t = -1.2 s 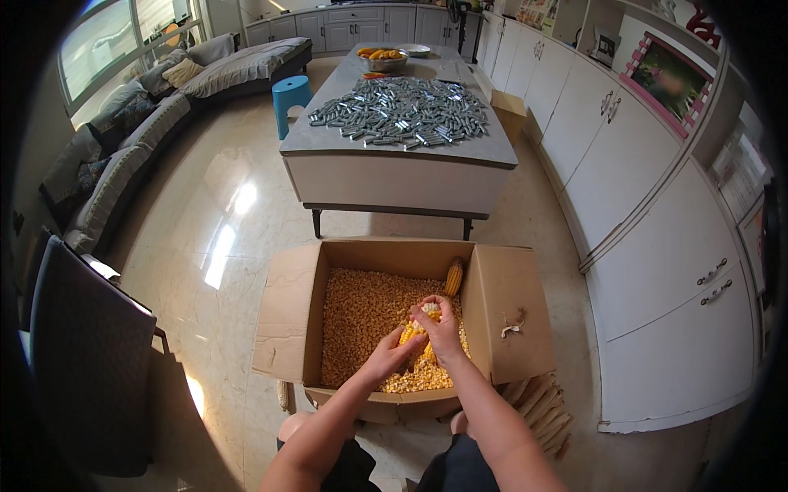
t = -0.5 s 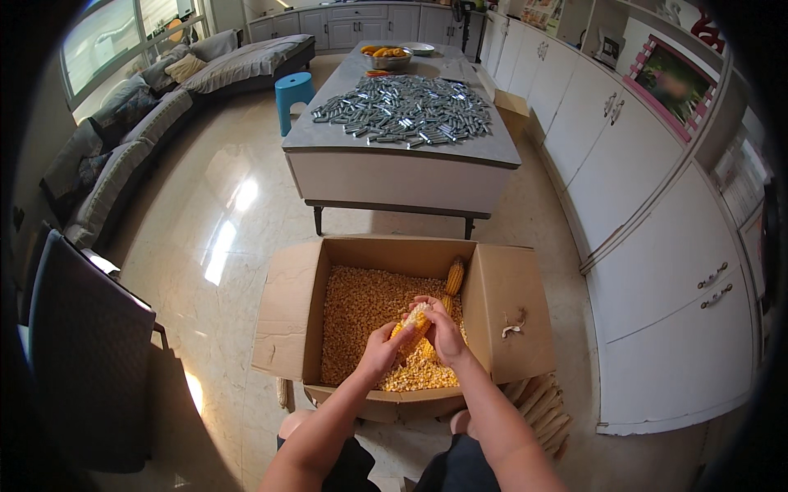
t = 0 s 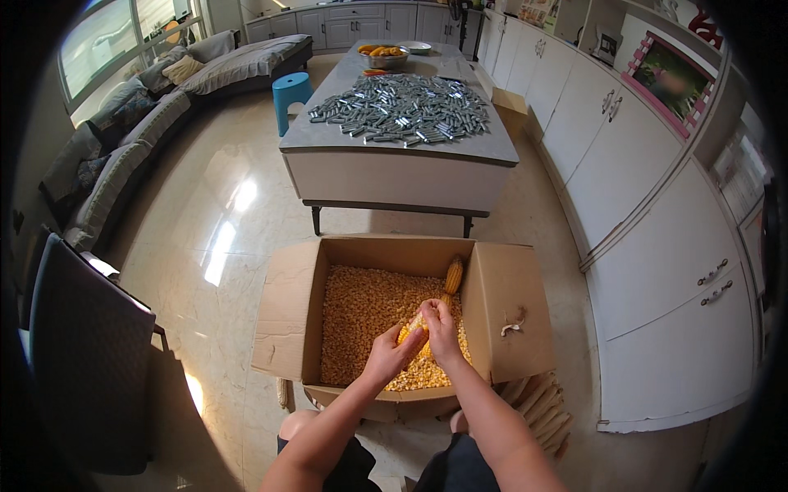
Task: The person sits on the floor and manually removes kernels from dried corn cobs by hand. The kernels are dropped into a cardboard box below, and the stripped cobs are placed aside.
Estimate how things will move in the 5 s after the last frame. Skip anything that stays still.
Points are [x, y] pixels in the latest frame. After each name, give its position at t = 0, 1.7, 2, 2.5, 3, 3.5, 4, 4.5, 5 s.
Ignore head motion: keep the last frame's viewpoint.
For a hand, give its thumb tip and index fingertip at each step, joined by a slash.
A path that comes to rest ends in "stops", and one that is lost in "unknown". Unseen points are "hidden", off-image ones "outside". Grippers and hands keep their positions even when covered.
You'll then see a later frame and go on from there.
left hand: [420, 330]/[416, 337] [409, 324]/[412, 334] [405, 326]/[410, 335] [402, 323]/[415, 330] [405, 324]/[413, 333] [405, 325]/[414, 334] [400, 323]/[414, 332] stops
right hand: [426, 306]/[421, 306] [419, 319]/[419, 301] [409, 320]/[418, 306] [423, 311]/[420, 305] [427, 307]/[419, 308] [431, 304]/[420, 309] [422, 316]/[422, 299] [411, 325]/[418, 300] [412, 317]/[421, 302]

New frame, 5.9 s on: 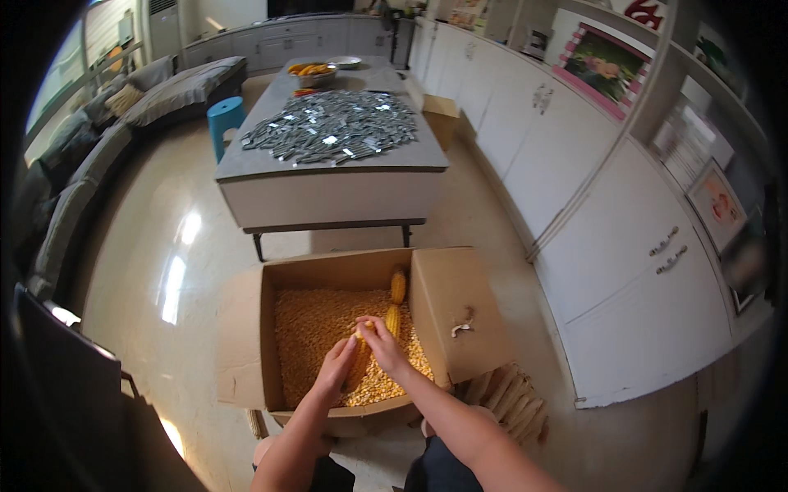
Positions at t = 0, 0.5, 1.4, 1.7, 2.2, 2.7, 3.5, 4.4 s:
yellow dried corn cob: [359, 355] [369, 357] [375, 353] [368, 356] [363, 353] [361, 355] [373, 348] [377, 352]
left hand: [352, 338]/[360, 341] [366, 337]/[372, 343] [376, 339]/[380, 340] [374, 346]/[374, 341] [357, 337]/[363, 336] [353, 337]/[360, 336] [362, 339]/[367, 340] [366, 342]/[368, 343]
right hand: [363, 325]/[358, 320] [370, 323]/[370, 308] [373, 324]/[371, 322] [371, 324]/[365, 322] [361, 326]/[361, 318] [366, 320]/[360, 316] [377, 320]/[364, 318] [381, 316]/[373, 313]

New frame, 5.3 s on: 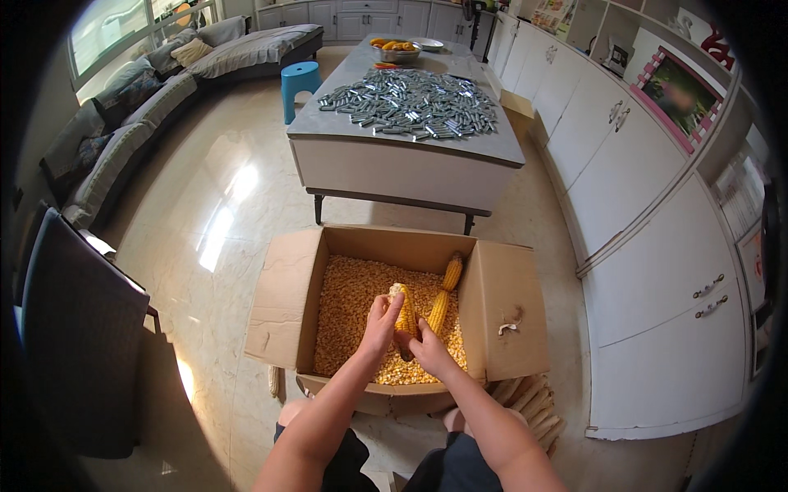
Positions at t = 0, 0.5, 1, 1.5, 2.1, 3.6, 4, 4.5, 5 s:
left hand: [398, 296]/[398, 300] [399, 301]/[398, 300] [404, 303]/[398, 304] [404, 306]/[399, 309] [401, 302]/[397, 308] [411, 313]/[392, 308] [405, 307]/[396, 307] [402, 305]/[398, 309] [395, 302]/[398, 309]
right hand: [404, 334]/[413, 315] [409, 331]/[409, 312] [413, 330]/[416, 309] [412, 334]/[414, 311] [411, 342]/[418, 311] [409, 346]/[419, 313] [412, 343]/[422, 308] [417, 344]/[422, 306] [420, 345]/[422, 306]

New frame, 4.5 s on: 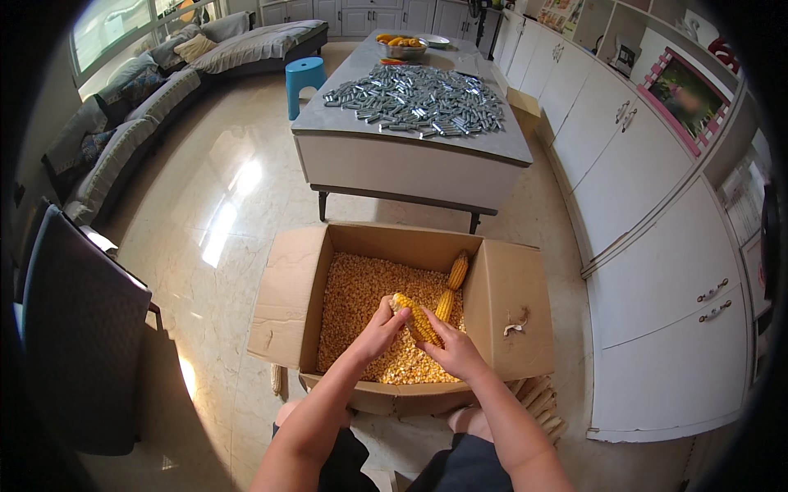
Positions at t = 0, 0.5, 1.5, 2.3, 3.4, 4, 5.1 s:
right hand: [422, 345]/[427, 306] [424, 346]/[427, 307] [421, 347]/[424, 310] [421, 346]/[423, 308] [421, 348]/[422, 311] [424, 339]/[430, 311] [434, 323]/[430, 317]

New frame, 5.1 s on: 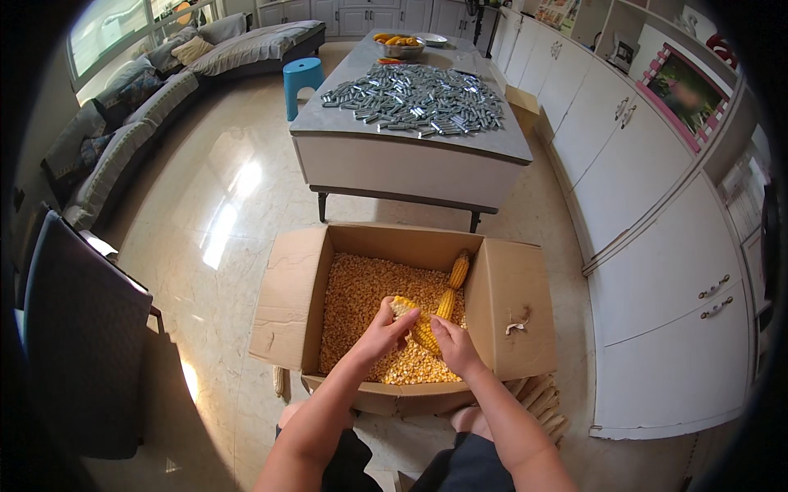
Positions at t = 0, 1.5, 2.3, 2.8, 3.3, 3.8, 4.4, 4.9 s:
yellow dried corn cob: [419, 323] [423, 319] [417, 322] [418, 318] [419, 309] [419, 312] [426, 307] [422, 314]
left hand: [416, 309]/[406, 307] [418, 313]/[417, 298] [419, 309]/[412, 311] [421, 309]/[414, 305] [412, 303]/[410, 297] [410, 298]/[410, 298] [428, 304]/[430, 308] [422, 333]/[405, 309]
right hand: [435, 323]/[431, 317] [444, 313]/[424, 327] [436, 315]/[425, 323] [437, 311]/[422, 329] [438, 303]/[416, 314] [437, 302]/[418, 315] [440, 309]/[425, 309] [425, 327]/[446, 287]

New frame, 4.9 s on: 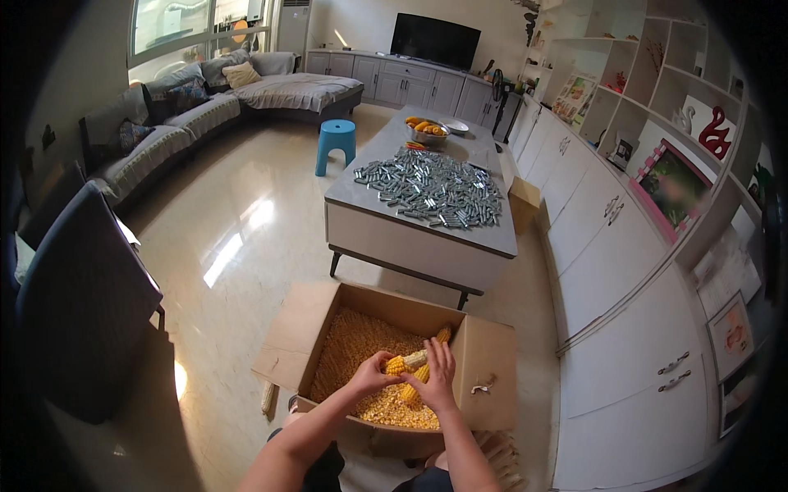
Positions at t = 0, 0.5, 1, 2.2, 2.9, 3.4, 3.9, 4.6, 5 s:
yellow dried corn cob: [408, 363] [401, 358] [392, 369] stops
left hand: [405, 377]/[394, 358] [398, 357]/[393, 357] [389, 351]/[386, 361] [389, 350]/[390, 362] [396, 354]/[396, 360] [387, 348]/[388, 355] stops
right hand: [409, 372]/[429, 345] [409, 364]/[421, 361] [399, 370]/[404, 377] [401, 368]/[397, 363] stops

